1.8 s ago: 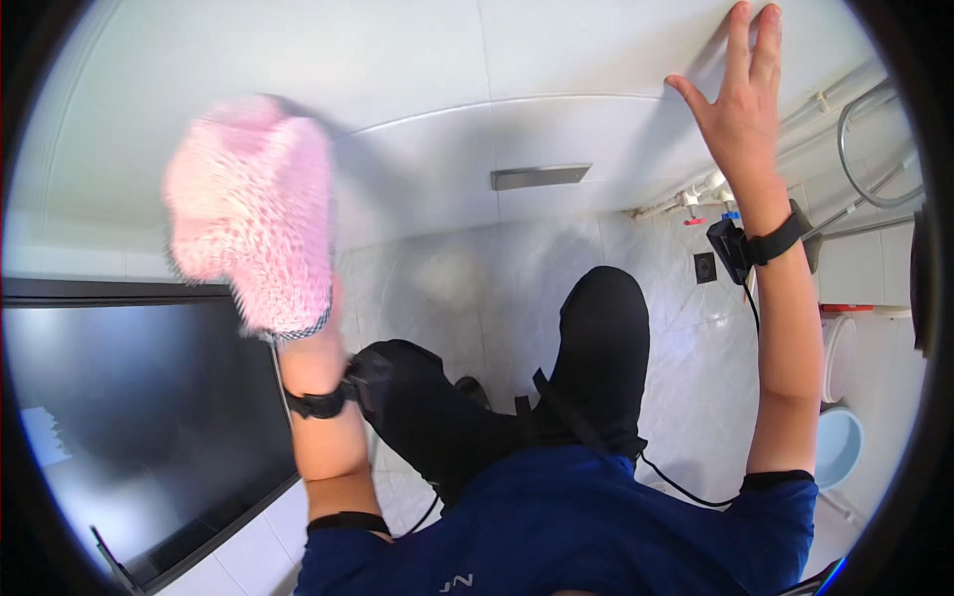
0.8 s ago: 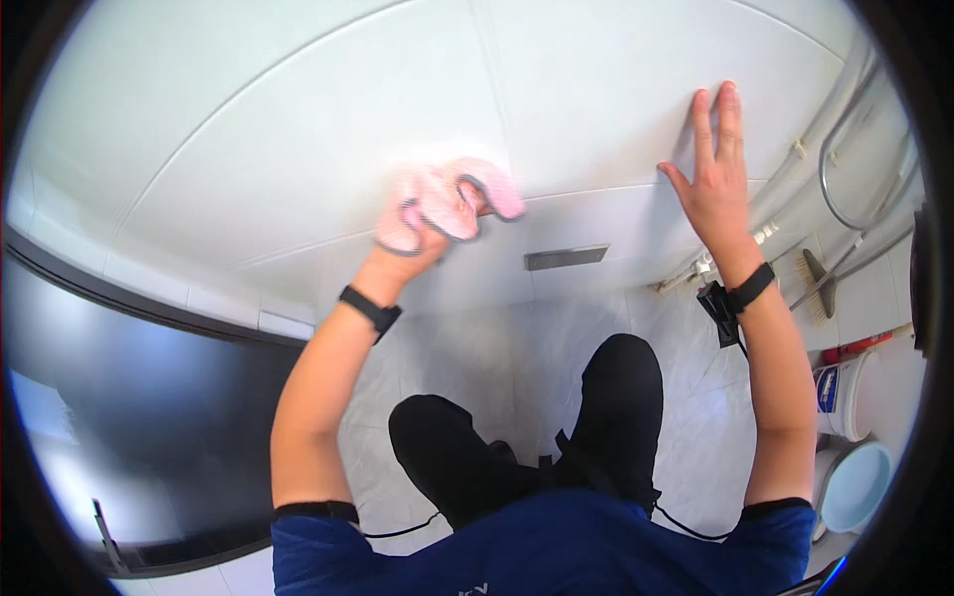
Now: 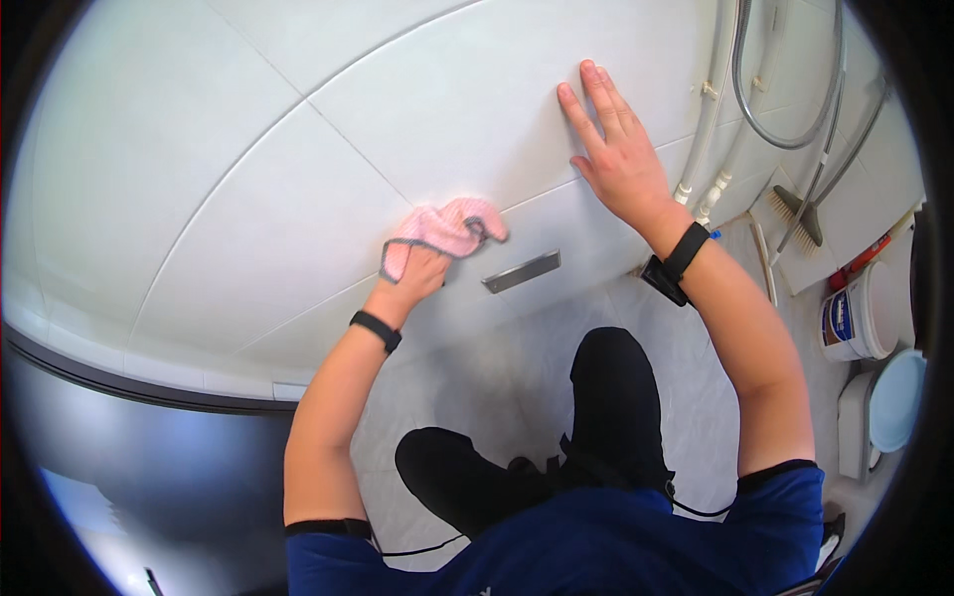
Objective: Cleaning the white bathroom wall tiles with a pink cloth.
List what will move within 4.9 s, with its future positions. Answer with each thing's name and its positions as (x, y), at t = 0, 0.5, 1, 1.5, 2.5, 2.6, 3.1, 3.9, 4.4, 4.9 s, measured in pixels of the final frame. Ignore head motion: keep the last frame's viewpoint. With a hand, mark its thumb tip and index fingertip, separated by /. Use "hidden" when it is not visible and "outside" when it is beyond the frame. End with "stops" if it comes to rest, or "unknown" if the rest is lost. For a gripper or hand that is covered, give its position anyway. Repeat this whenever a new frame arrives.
pink cloth with gray trim: (444, 232) (434, 242) (452, 224) (470, 232) (521, 119) (541, 165) outside (282, 168) (369, 274) (353, 321)
left hand: (450, 241)/(463, 227) (449, 254)/(466, 229) (467, 255)/(475, 229) (483, 254)/(479, 224) (546, 133)/(551, 107) (569, 175)/(580, 152) outside (317, 163)/(297, 149) (382, 260)/(375, 265) (370, 301)/(348, 303)
right hand: (582, 157)/(560, 86) (582, 156)/(560, 89) (583, 154)/(564, 85) (591, 153)/(564, 86) (582, 281)/(572, 240) (579, 291)/(571, 251) (673, 375)/(679, 355) (681, 316)/(682, 295) (397, 103)/(332, 89) (475, 30)/outside

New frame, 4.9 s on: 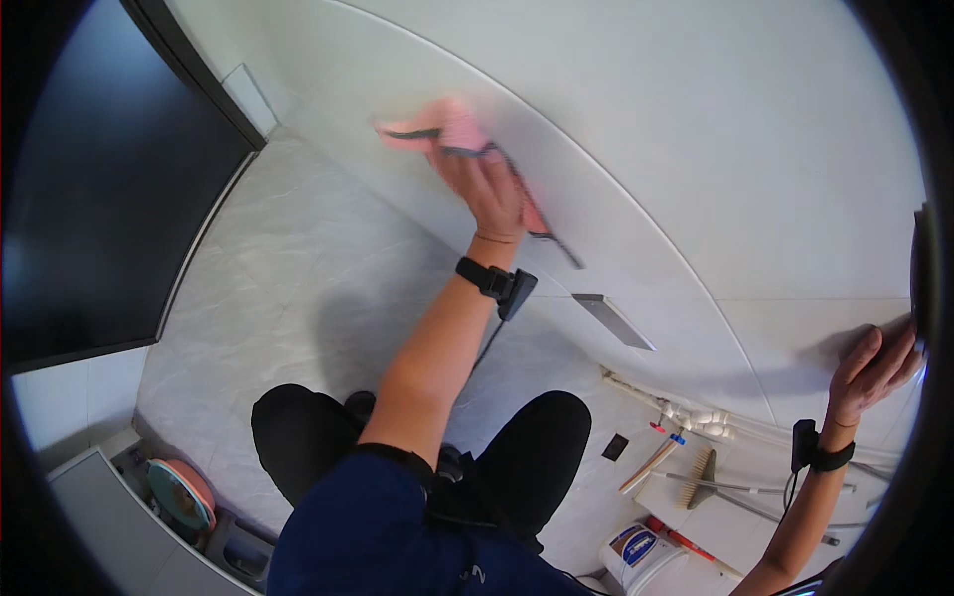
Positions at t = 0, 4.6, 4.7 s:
pink cloth with gray trim: (464, 149) (541, 284) (550, 294)
left hand: (513, 164)/(489, 128) (566, 277)/(562, 283) (572, 288)/(562, 295)

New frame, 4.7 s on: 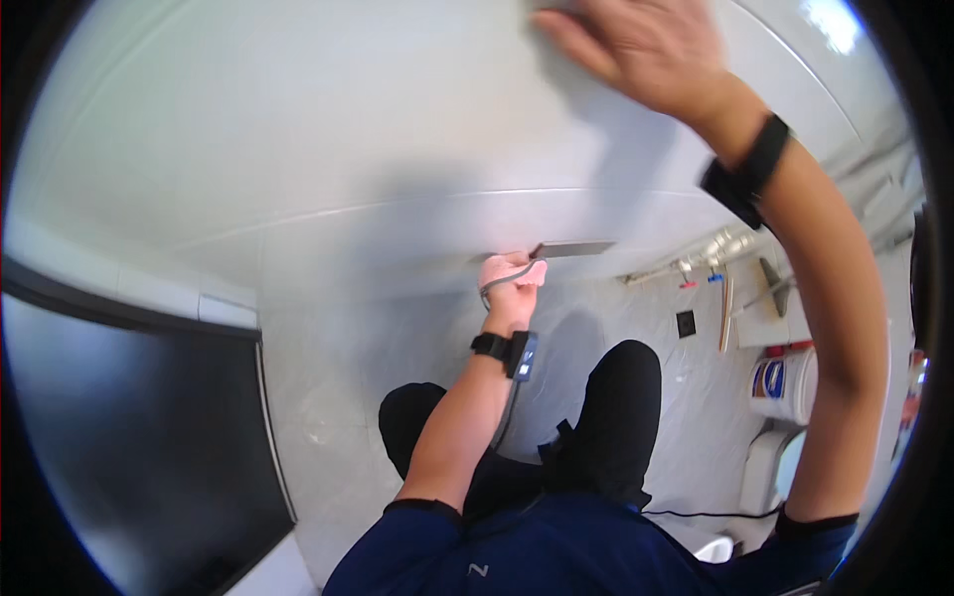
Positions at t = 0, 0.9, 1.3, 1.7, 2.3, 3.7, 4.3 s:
pink cloth with gray trim: (511, 273) (600, 301) (736, 157) (705, 168) (734, 168) (760, 183) (732, 200)
left hand: (523, 255)/(520, 266) (597, 324)/(604, 302) outside outside outside unknown
right hand: (545, 15)/outside (611, 281)/(576, 285) (712, 176)/(717, 160) (684, 167)/(691, 167) (717, 166)/(727, 163) (756, 176)/(757, 177) (740, 195)/(743, 192)

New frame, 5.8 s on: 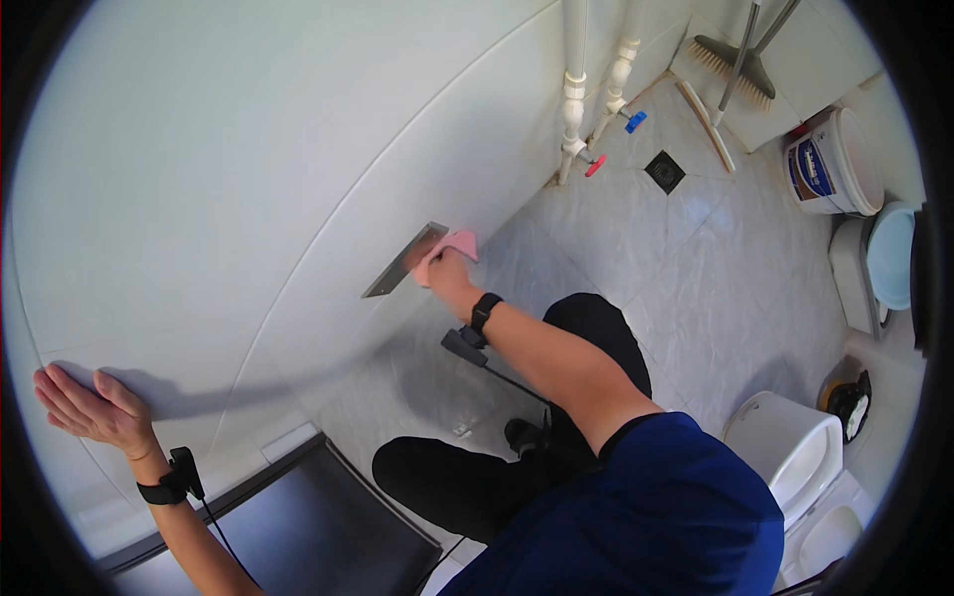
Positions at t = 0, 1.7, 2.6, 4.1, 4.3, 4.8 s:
pink cloth with gray trim: (447, 250) (485, 243) (338, 261) hidden hidden hidden
left hand: (90, 371)/(48, 359) (90, 378)/(55, 360) (134, 337)/(90, 309) unknown
right hand: (428, 251)/(426, 252) (483, 233)/(474, 236) (348, 250)/(317, 239) unknown

